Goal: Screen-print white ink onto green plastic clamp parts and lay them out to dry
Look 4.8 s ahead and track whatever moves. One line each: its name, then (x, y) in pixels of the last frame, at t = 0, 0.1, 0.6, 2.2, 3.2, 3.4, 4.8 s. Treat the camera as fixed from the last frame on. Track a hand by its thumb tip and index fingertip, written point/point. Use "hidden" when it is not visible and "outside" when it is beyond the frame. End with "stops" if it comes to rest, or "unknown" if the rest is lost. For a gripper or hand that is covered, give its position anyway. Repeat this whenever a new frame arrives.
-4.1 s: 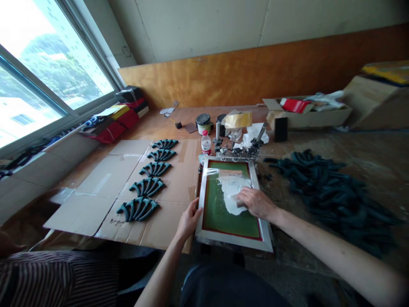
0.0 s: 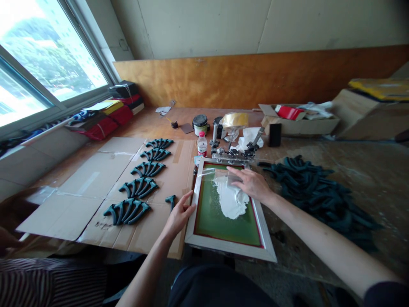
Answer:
screen printing frame: (228, 206) (229, 206) (248, 142) (232, 206) (226, 205) (228, 206) (258, 145)
small squeegee: (235, 179) (237, 172) hidden (238, 169) (237, 212) (235, 177) hidden
green plastic clamp part: hidden hidden (234, 202) (166, 207) stops
left hand: (196, 203)/(193, 194) (194, 197)/(195, 193) (195, 158)/(201, 161) (190, 195)/(194, 193) (196, 209)/(193, 200) (196, 206)/(192, 196) (160, 214)/(159, 223)
right hand: (234, 184)/(229, 169) (238, 173)/(236, 159) (240, 202)/(243, 204) unknown

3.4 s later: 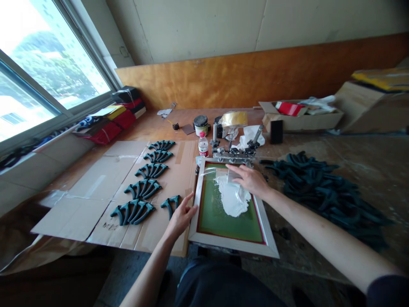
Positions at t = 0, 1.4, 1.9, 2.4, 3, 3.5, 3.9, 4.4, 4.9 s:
screen printing frame: (230, 205) (259, 142) (254, 142) (229, 203) (229, 203) (234, 197) (253, 140) stops
small squeegee: (235, 175) hidden hidden (235, 177) (234, 206) (237, 163) stops
green plastic clamp part: hidden hidden (232, 201) hidden hidden hidden (235, 200) (175, 216) (154, 218)
left hand: (197, 205)/(194, 195) (164, 213)/(164, 223) (178, 140)/(194, 146) (199, 205)/(195, 196) (199, 206)/(196, 198) (188, 183)/(195, 184) (188, 151)/(198, 153) (176, 210)/(180, 217) (164, 211)/(164, 224)
right hand: (235, 180)/(229, 166) (299, 200)/(286, 191) (240, 204)/(230, 200) (240, 180)/(239, 172) (245, 206)/(235, 205) (254, 163)/(253, 156) (243, 200)/(247, 202) (270, 206)/(262, 202) unknown

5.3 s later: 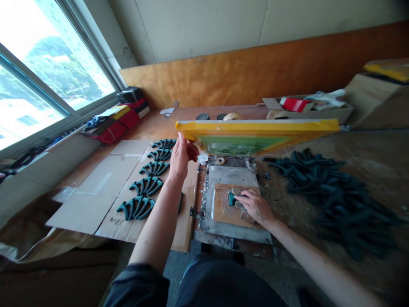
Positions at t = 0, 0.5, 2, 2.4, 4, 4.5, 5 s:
screen printing frame: (249, 136) (230, 201) (251, 138) (238, 143) stops
green plastic clamp part: (181, 201) (181, 201) (181, 201) (181, 201) (177, 175) (192, 140) (192, 142)
green plastic clamp part: (172, 203) (172, 203) (172, 203) (172, 203) (169, 176) (188, 140) (188, 143)
green plastic clamp part: (165, 207) (165, 207) (165, 207) (165, 207) (161, 179) (183, 140) (183, 143)
green plastic clamp part: (158, 215) (159, 216) (159, 216) (159, 216) (154, 184) (179, 141) (179, 144)
green plastic clamp part: (234, 199) hidden (236, 197) (215, 207) (147, 192) (173, 144) (175, 146)
left hand: (182, 135)/(195, 143) (199, 203)/(195, 194) (182, 140)/(195, 144) (219, 207)/(225, 214) (175, 185)/(168, 181) (190, 144)/(187, 145) (191, 150)/(191, 149)
right hand: (241, 200)/(234, 197) (251, 176)/(251, 163) (248, 193)/(253, 193) (227, 209)/(226, 209) unknown

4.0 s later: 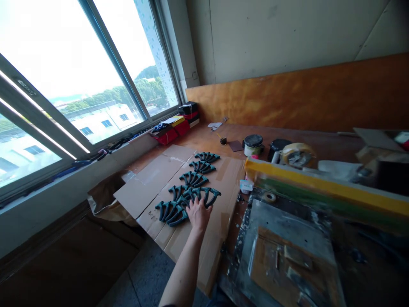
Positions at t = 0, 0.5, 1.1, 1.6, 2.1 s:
screen printing frame: (326, 198) (326, 198) (326, 198) (324, 190) (296, 259)
green plastic clamp part: (214, 196) (236, 161) stops
green plastic clamp part: (206, 194) (232, 160) stops
green plastic clamp part: (198, 194) (227, 159) (226, 162) stops
green plastic clamp part: (190, 197) (221, 159) (221, 162) stops
green plastic clamp part: (183, 202) (216, 160) stops
left hand: (210, 206)/(204, 199) (234, 165)/(230, 165) (234, 174)/(234, 171) (238, 176)/(240, 177) (234, 213)/(240, 216)

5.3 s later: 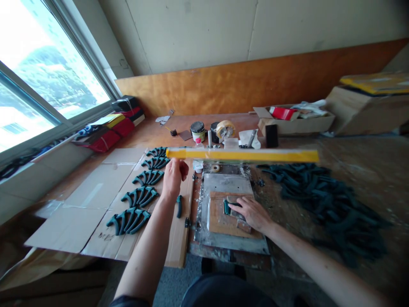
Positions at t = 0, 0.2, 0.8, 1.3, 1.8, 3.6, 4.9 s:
screen printing frame: (238, 158) (228, 211) (223, 209) (224, 210) (236, 145) (226, 211) (231, 185)
small squeegee: (232, 169) (232, 169) (234, 214) (228, 187) hidden (231, 176) (231, 176)
green plastic clamp part: (230, 207) hidden hidden hidden (234, 206) (173, 208) (173, 208)
left hand: (175, 153)/(188, 165) (191, 200)/(193, 197) (195, 210)/(194, 204) (196, 208)/(191, 200) (177, 149)/(189, 153) (190, 204)/(191, 198) (183, 179)/(189, 180)
right hand: (241, 211)/(231, 206) (256, 191)/(251, 185) (242, 214)/(240, 220) (230, 194)/(223, 184) (242, 205)/(247, 205) (251, 187)/(248, 178) unknown

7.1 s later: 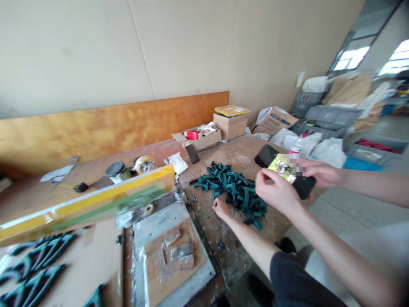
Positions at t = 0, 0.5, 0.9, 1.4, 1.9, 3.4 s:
screen printing frame: (89, 209) (89, 209) (89, 209) (89, 209) (130, 274) (133, 269)
green plastic clamp part: hidden (212, 205) (186, 222) (166, 252) hidden hidden
right hand: (265, 171)/(272, 174) (263, 166)/(275, 179) (220, 201)/(223, 210) (174, 249)/(163, 251) (185, 213)/(183, 207) (163, 199)/(162, 189)

